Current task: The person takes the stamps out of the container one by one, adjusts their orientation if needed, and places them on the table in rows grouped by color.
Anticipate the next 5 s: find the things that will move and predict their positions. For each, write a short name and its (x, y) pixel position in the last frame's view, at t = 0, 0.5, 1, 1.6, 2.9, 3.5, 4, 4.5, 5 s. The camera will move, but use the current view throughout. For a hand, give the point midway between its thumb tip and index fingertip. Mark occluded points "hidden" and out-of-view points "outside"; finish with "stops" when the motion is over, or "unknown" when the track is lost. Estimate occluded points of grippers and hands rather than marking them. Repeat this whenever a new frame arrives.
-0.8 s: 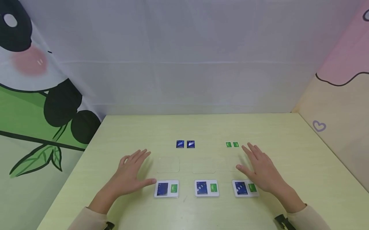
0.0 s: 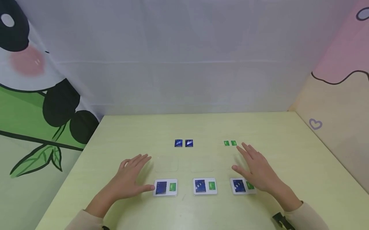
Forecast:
left hand: (148, 170) (149, 175) (151, 178) (152, 182) (153, 185) stops

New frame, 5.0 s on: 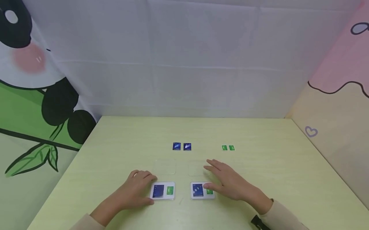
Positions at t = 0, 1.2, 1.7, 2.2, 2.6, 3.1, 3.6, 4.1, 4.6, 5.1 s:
right hand: (199, 175) (188, 179) (182, 182) (179, 183) (176, 184) (172, 184) (167, 185) (164, 186) (160, 187) (158, 188)

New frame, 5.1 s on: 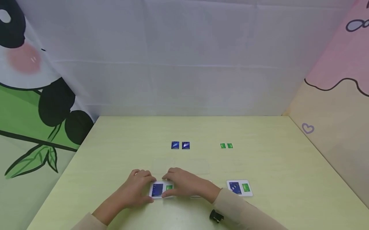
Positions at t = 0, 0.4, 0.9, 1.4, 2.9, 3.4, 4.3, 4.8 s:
right hand: (157, 187) (155, 187) (154, 188) (154, 187) (155, 185) (154, 183) (156, 182) (158, 178)

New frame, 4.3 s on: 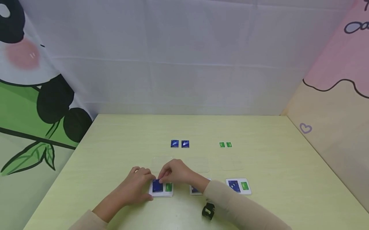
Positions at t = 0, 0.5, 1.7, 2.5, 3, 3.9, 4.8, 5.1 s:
dark blue stamp: (157, 186) (159, 182) (165, 172) (169, 161) (171, 156) (173, 148) (171, 143) (171, 142)
left hand: (150, 188) (149, 188) (150, 187) (154, 183) (157, 179) (160, 176) stops
right hand: (155, 180) (157, 177) (162, 166) (165, 156) (167, 151) (169, 144) (168, 139) (168, 138)

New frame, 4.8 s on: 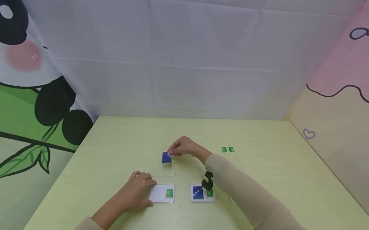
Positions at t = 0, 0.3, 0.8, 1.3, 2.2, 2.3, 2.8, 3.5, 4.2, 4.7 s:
dark blue stamp: (167, 157) (166, 156) (167, 153) (167, 151) (165, 149) (165, 149) (165, 148) (167, 146) stops
right hand: (164, 152) (164, 151) (165, 149) (165, 146) (162, 144) (162, 144) (162, 143) (164, 141) (167, 139) (167, 140)

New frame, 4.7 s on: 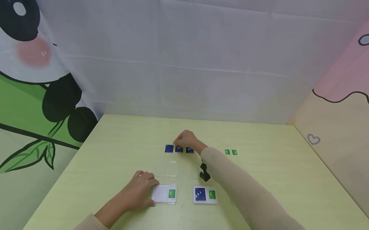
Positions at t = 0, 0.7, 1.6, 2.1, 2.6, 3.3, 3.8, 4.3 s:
right hand: (169, 144) (169, 147) (169, 152) (169, 154) (170, 157) (170, 160) (171, 165) (171, 169)

